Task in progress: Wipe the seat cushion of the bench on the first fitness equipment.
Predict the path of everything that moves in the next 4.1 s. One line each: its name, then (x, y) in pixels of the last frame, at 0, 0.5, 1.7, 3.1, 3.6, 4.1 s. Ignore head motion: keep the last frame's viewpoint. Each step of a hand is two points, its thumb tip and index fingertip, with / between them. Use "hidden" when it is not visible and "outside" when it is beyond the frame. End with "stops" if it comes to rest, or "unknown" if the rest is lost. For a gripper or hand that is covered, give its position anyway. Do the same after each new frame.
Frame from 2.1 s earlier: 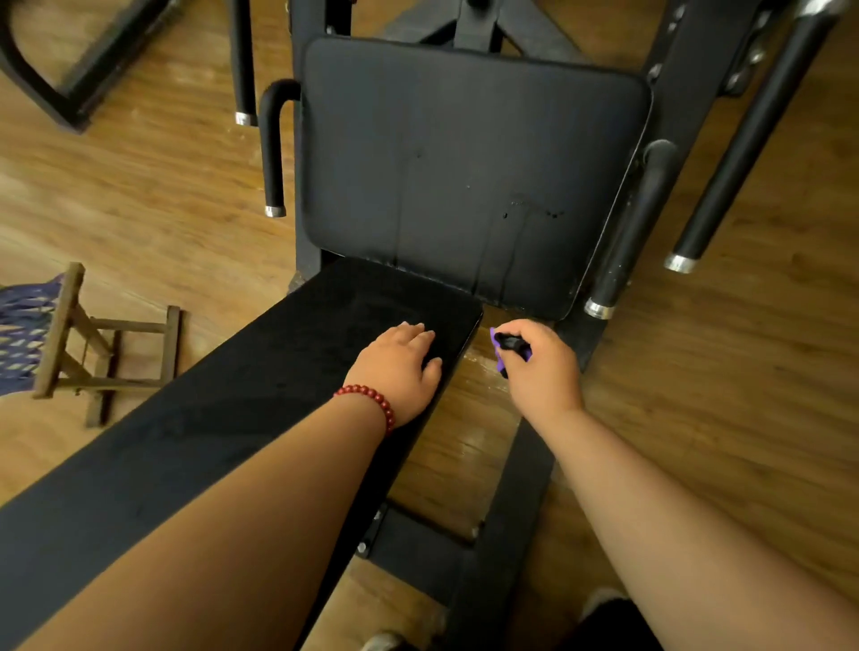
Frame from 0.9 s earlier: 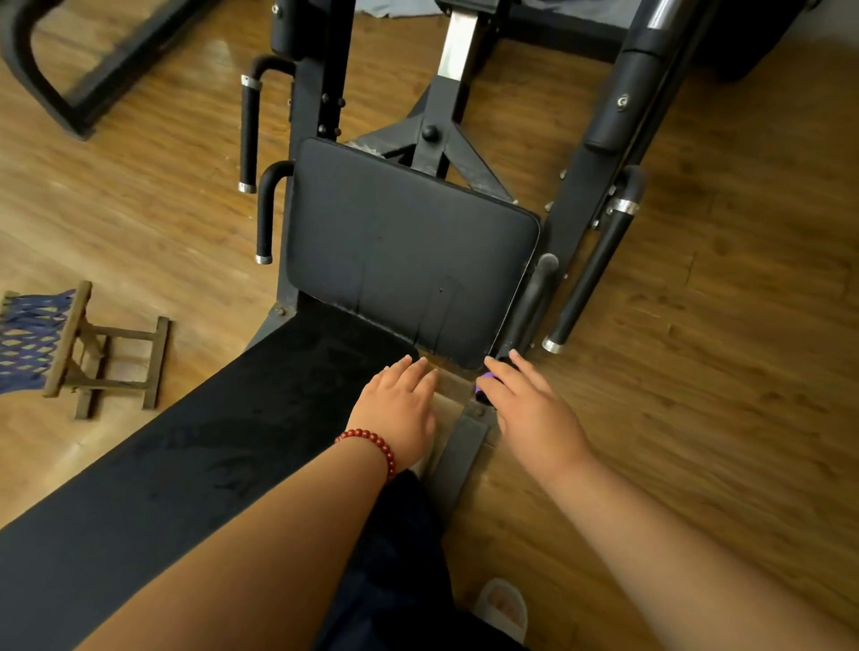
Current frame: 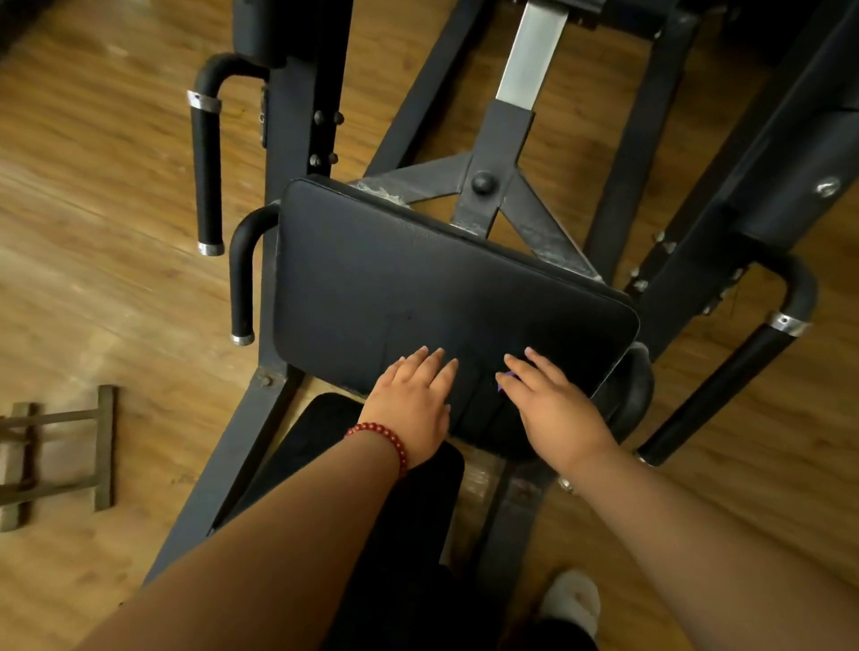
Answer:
purple cloth with black trim: (503, 384) (515, 310) (528, 300) (529, 302) (553, 309) (563, 313)
left hand: (450, 398)/(456, 346) (468, 334)/(484, 289) (485, 325)/(503, 280) stops
right hand: (524, 395)/(493, 355) (532, 329)/(509, 308) (540, 314)/(523, 294) (540, 313)/(531, 284) (560, 325)/(554, 295) (565, 329)/(560, 298)

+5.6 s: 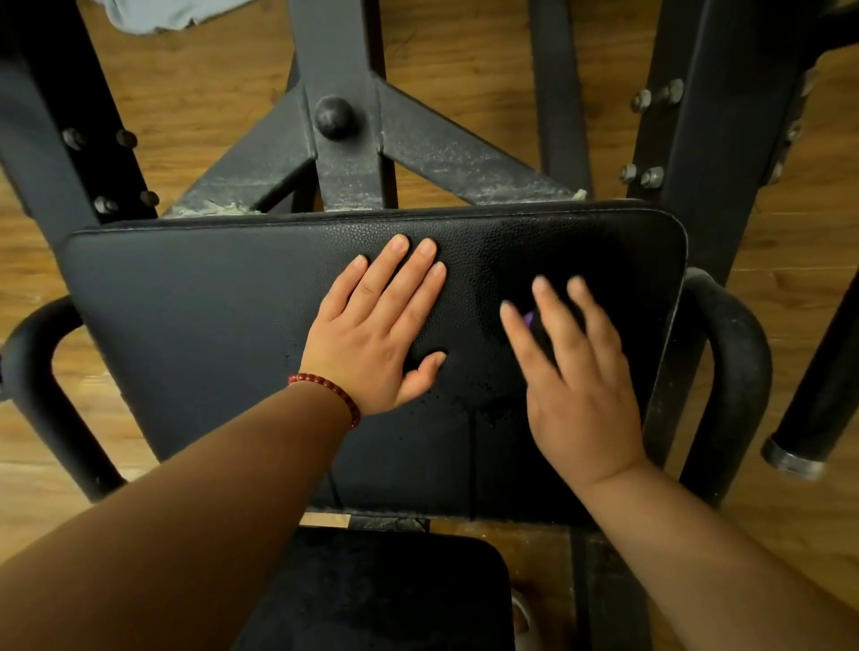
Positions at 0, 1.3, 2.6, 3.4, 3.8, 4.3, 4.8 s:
purple cloth with black trim: (532, 319) (505, 289) hidden hidden hidden hidden hidden
left hand: (440, 338)/(432, 249) (440, 336)/(430, 250) (439, 337)/(431, 250) (439, 335)/(431, 249) (440, 336)/(430, 248) (426, 323)/(397, 229) (320, 301)/(262, 232)
right hand: (544, 339)/(514, 293) (521, 309)/(488, 263) (509, 297)/(476, 254) (494, 273)/(460, 232) (490, 274)/(447, 239) (480, 276)/(417, 247) (371, 267)/(326, 256)

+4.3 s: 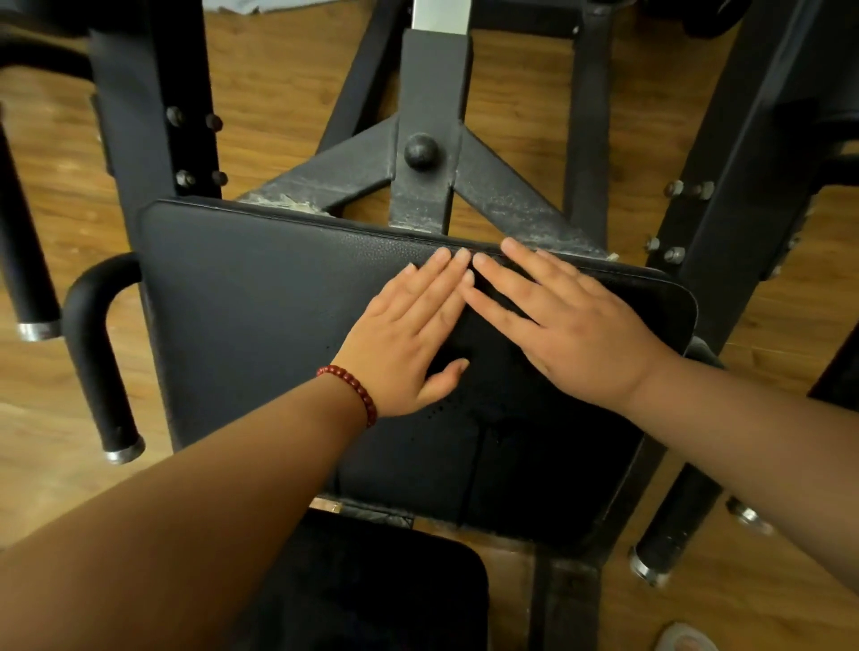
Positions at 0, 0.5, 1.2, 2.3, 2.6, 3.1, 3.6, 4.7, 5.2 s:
left hand: (465, 342)/(459, 258) (373, 305)/(337, 236) (372, 307)/(337, 239) (374, 312)/(336, 239) (374, 313)/(336, 239) (305, 280)/(247, 219) stops
right hand: (521, 311)/(474, 277) (430, 285)/(389, 268) (478, 309)/(431, 296) (394, 285)/(354, 264) (404, 293)/(370, 275) (398, 288)/(361, 274) (379, 283)/(344, 267) (320, 270)/(288, 246) (327, 278)/(293, 257)

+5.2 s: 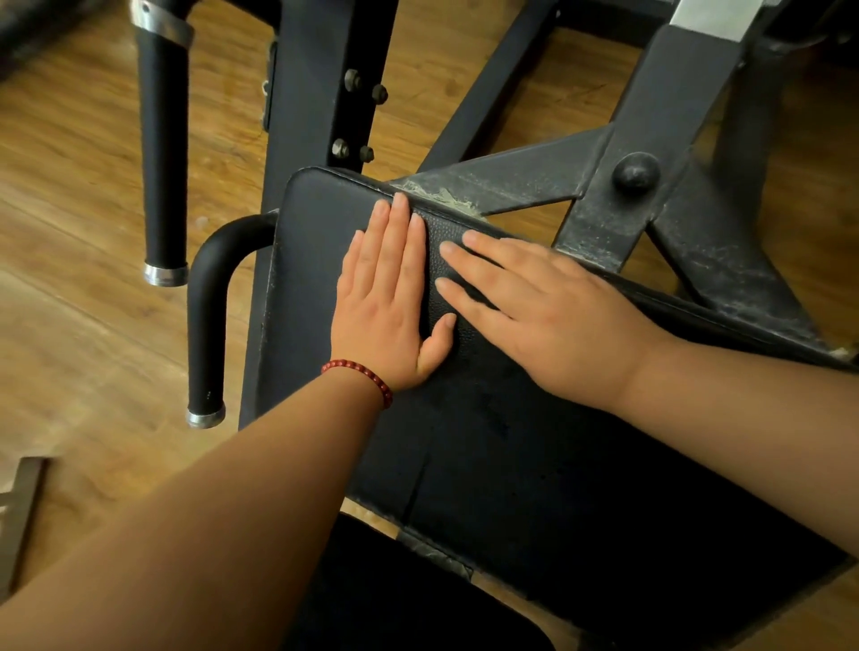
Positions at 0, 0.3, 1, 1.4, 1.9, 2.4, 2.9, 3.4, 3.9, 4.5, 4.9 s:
purple cloth with black trim: hidden hidden hidden hidden (350, 254) (330, 243) (321, 245) (338, 258) (309, 262) (291, 251) (278, 243)
left hand: (452, 294)/(409, 211) (451, 291)/(399, 209) (415, 319)/(343, 256) (409, 321)/(332, 262) (405, 325)/(328, 263) (380, 317)/(292, 256) (379, 317)/(290, 257) (362, 320)/(282, 271) (349, 348)/(273, 297) stops
right hand: (489, 299)/(451, 264) (486, 301)/(450, 263) (474, 319)/(428, 281) (412, 287)/(344, 251) (389, 255)/(329, 234) (351, 239)/(304, 224) (333, 238)/(293, 224) (349, 250)/(313, 242) (328, 259)/(289, 247) (325, 234)/(277, 221) (284, 232)/(229, 204)

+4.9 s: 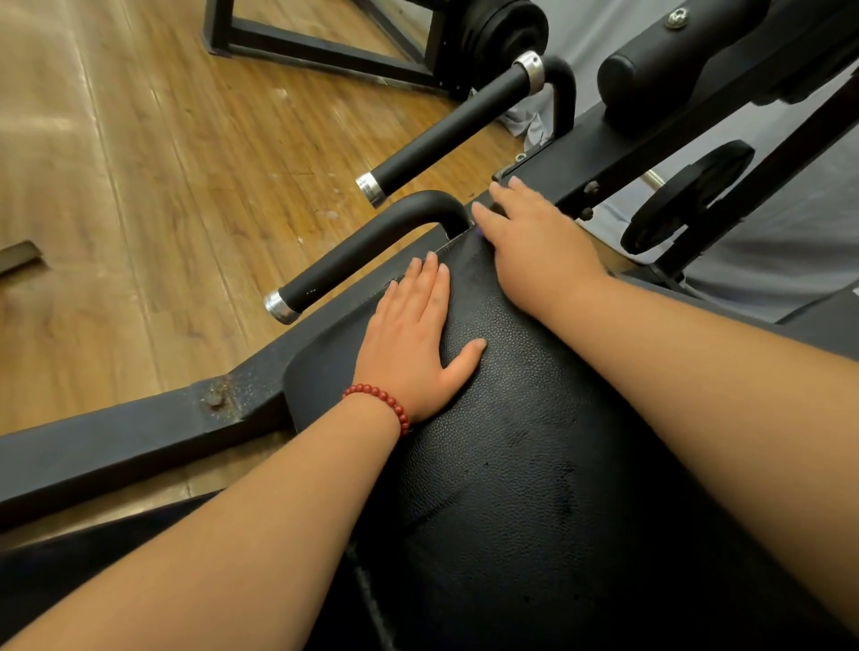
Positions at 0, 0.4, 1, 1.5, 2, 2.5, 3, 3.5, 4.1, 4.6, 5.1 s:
purple cloth with black trim: (482, 232) (487, 240) hidden hidden hidden (522, 369) (584, 537) (601, 530) (578, 544) (656, 569) (632, 569)
left hand: (482, 337)/(442, 261) (481, 336)/(442, 259) (482, 338)/(442, 261) (481, 339)/(442, 262) (484, 338)/(446, 264) (477, 339)/(482, 305) (576, 485)/(571, 484) (584, 495)/(574, 479) (595, 454)/(580, 471) (681, 478)/(646, 478) (643, 485)/(641, 511)
right hand: (499, 227)/(476, 185) (505, 240)/(482, 209) (527, 294)/(498, 267) (542, 315)/(515, 283) (530, 380)/(494, 341) (519, 341)/(509, 325) (662, 464)/(637, 463) (694, 471)/(677, 489) (659, 558)/(665, 484) (661, 488)/(660, 516) (759, 482)/(765, 454)

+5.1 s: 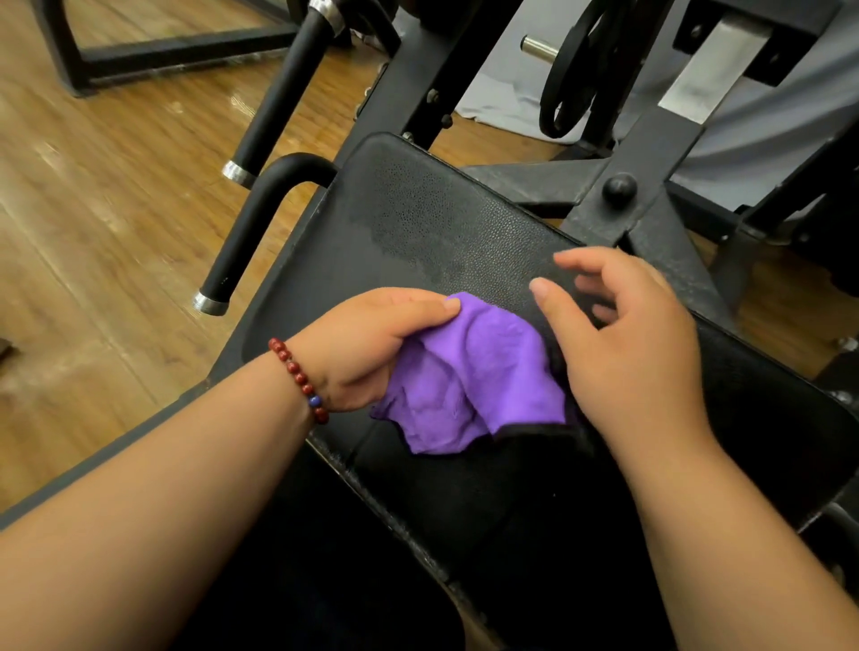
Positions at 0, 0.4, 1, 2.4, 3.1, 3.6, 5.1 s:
purple cloth with black trim: (472, 376) (445, 362) (466, 344) (455, 297) (425, 315) (414, 293) (337, 242)
left hand: (466, 317)/(469, 336) (480, 313)/(478, 322) (430, 270)/(447, 274) (381, 326)/(349, 275) (375, 330)/(338, 274) (375, 331)/(337, 275) (369, 328)/(295, 278)
right hand: (536, 283)/(547, 262) (452, 374)/(477, 336) (476, 310)/(481, 308) (449, 337)/(429, 299) (429, 348)/(409, 330) (416, 326)/(396, 294) (332, 254)/(307, 228)

